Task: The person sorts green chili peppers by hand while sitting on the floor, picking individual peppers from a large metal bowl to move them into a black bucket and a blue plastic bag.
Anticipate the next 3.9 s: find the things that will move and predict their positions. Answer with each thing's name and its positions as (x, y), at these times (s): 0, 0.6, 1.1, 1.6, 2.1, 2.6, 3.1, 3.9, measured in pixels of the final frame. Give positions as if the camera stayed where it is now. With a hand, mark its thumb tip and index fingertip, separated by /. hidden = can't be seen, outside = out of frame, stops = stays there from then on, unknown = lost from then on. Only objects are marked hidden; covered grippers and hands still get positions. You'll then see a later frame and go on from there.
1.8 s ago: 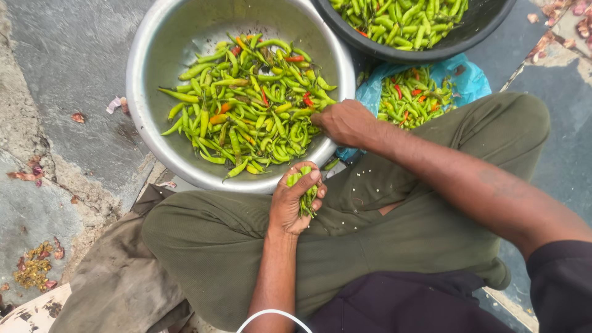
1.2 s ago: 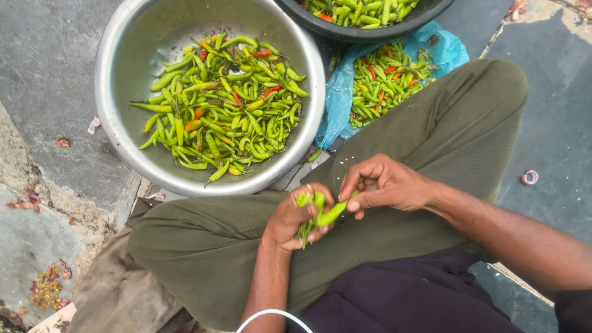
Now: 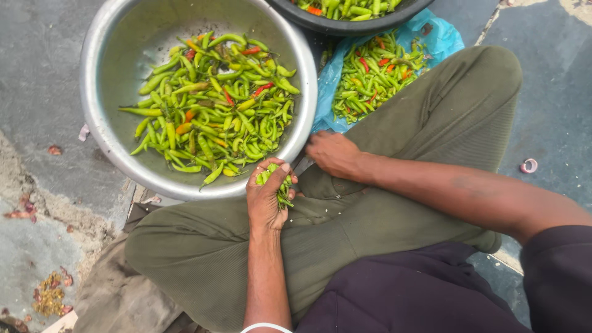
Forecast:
bunch of green chilies: (277, 184) (296, 197) (285, 188) (313, 208) (324, 201) (317, 198) (305, 195) (319, 204)
small green chili piece: (307, 159) (304, 176) hidden hidden hidden hidden hidden hidden
light green chili: (288, 87) (288, 87) (281, 85) (337, 205) (337, 185) hidden hidden hidden
slender green chili: hidden hidden hidden hidden hidden hidden (264, 82) (332, 189)
left hand: (285, 166)/(280, 161) (316, 189)/(313, 181) (296, 176)/(296, 169) (328, 209)/(334, 198) (340, 200)/(341, 195) (329, 194)/(332, 182) (317, 187)/(319, 178) (338, 205)/(334, 195)
right hand: (315, 155)/(313, 151) (303, 174)/(303, 168) (292, 90)/(294, 80) (342, 201)/(334, 197) (348, 144)/(355, 142) (240, 125)/(246, 113) (269, 86)/(267, 72) (359, 100)/(360, 93)

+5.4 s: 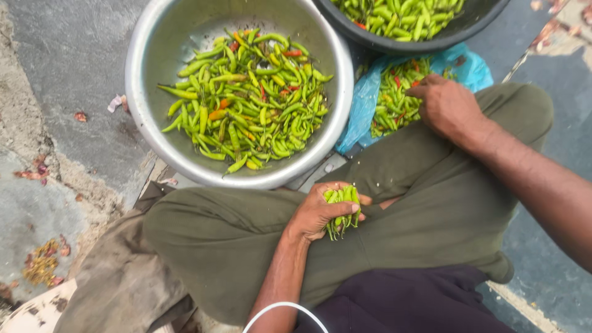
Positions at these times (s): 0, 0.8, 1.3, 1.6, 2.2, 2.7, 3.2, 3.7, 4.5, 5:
bunch of green chilies: (342, 208) (336, 203) (342, 205) (348, 221) (343, 208) (317, 189) (348, 212) (348, 211) (340, 204) (338, 215)
small green chili: hidden (312, 106) (356, 191) (366, 209) hidden hidden hidden hidden hidden hidden
short light green chili: hidden hidden hidden hidden hidden (341, 161) (365, 198) (360, 195) hidden hidden
green chili: hidden hidden hidden hidden hidden hidden hidden hidden (302, 95) (372, 198)
left hand: (357, 207)/(360, 197) (355, 197)/(351, 192) (354, 200)/(356, 191) (367, 222)/(367, 209) (360, 205)/(360, 194) (324, 174)/(324, 167) (368, 211)/(366, 202) (362, 208)/(366, 197) (357, 193)/(355, 189) (355, 219)/(354, 206)
right hand: (424, 103)/(408, 88) (329, 109)/(322, 108) (366, 192)/(362, 184) (402, 117)/(407, 113) (278, 123)/(280, 122) (354, 159)/(332, 149) (373, 202)/(369, 188) (409, 111)/(396, 89) (302, 104)/(300, 99) (371, 215)/(370, 207)

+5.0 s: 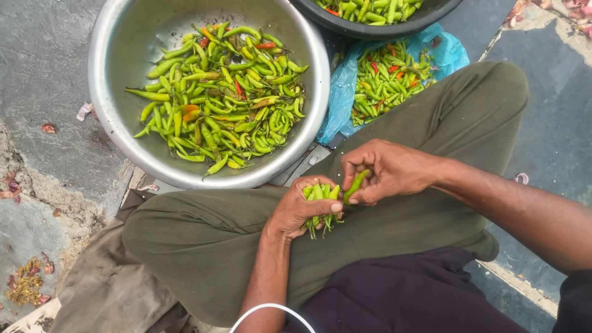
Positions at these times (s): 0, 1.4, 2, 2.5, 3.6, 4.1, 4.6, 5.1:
bunch of green chilies: (322, 205) (339, 215) (330, 198) (323, 197) (321, 196) (340, 213) (327, 197) (296, 198)
yellow-green chili: hidden hidden hidden hidden (348, 187) (356, 202) hidden hidden
left hand: (339, 208)/(338, 195) (362, 215)/(364, 204) (346, 194)/(346, 183) (340, 189)/(341, 184) (331, 185)/(337, 180) (356, 216)/(358, 206) (342, 191)/(342, 181) (306, 187)/(304, 176)
right hand: (354, 203)/(353, 195) (392, 102)/(387, 89) (184, 131)/(164, 114) (268, 83)/(267, 69) (366, 187)/(347, 176) (372, 162)/(372, 149) (264, 103)/(274, 97) (273, 131)/(273, 117)

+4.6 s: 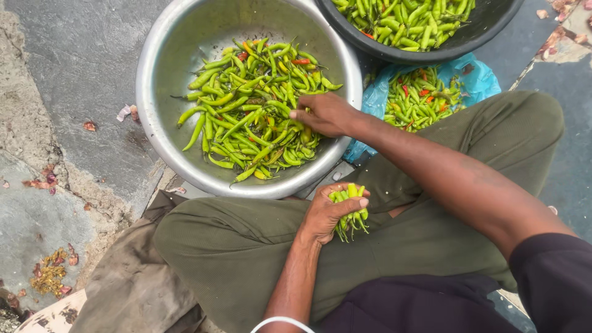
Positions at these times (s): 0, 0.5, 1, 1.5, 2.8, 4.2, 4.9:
bunch of green chilies: (350, 209) (320, 207) (330, 214) (359, 225) (345, 227) (327, 211) (340, 213)
small orange chili: hidden (296, 135) (352, 210) (375, 225) hidden hidden hidden
long orange and green chili: (314, 106) (314, 106) (314, 106) (314, 106) (358, 213) (336, 200) (349, 199)
left hand: (366, 203)/(365, 194) (330, 198)/(329, 186) (344, 213)/(346, 197) (371, 220)/(373, 211) (352, 228)/(360, 219) (335, 203)/(340, 195) (351, 208)/(352, 199)
right hand: (293, 114)/(302, 108) (299, 141)/(300, 128) (360, 210)/(356, 202) (367, 201)/(372, 194) (368, 214)/(369, 206) (372, 208)/(358, 205) (386, 207)/(367, 203)

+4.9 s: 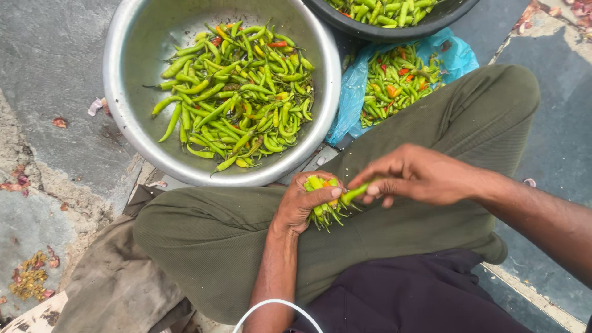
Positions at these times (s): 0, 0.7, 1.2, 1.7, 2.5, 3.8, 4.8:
bunch of green chilies: (325, 199) (337, 207) (336, 201) (328, 200) (336, 204) (342, 209) (330, 207)
curved green chili: hidden hidden hidden (232, 89) (341, 190) hidden hidden
left hand: (336, 193)/(336, 184) (353, 214)/(353, 204) (348, 199)/(354, 185) (342, 196)/(348, 187) (348, 203)/(350, 192) (355, 210)/(358, 205) (346, 200)/(348, 195)
right hand: (370, 189)/(351, 187) (369, 175)/(366, 165) (242, 125)/(246, 116) (241, 87)/(239, 89) (349, 196)/(360, 187) (377, 113)/(387, 116) (335, 133)/(344, 123)

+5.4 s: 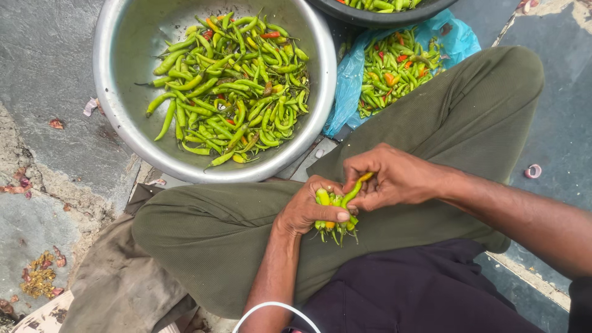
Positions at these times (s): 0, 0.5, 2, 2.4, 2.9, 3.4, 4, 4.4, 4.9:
bunch of green chilies: (334, 213) (328, 202) (329, 206) (321, 206) (330, 209) (339, 205) (313, 190) (313, 190) (305, 182)
curved yellow-green chili: hidden hidden hidden (299, 126) (344, 203) (353, 196) hidden hidden hidden
left hand: (344, 217)/(345, 208) (336, 200)/(341, 190) (341, 204)/(349, 194) (331, 200)/(340, 192) (337, 214)/(343, 198) (354, 203)/(354, 195) (323, 185)/(326, 176) (323, 181)/(323, 173) (308, 171)/(317, 166)
right hand: (356, 205)/(356, 196) (371, 190)/(358, 180) (231, 117)/(219, 115) (309, 128)/(301, 118) (352, 199)/(352, 193) (358, 182)/(352, 176) (357, 186)/(350, 177) (338, 174)/(332, 164) (338, 177)/(326, 168)

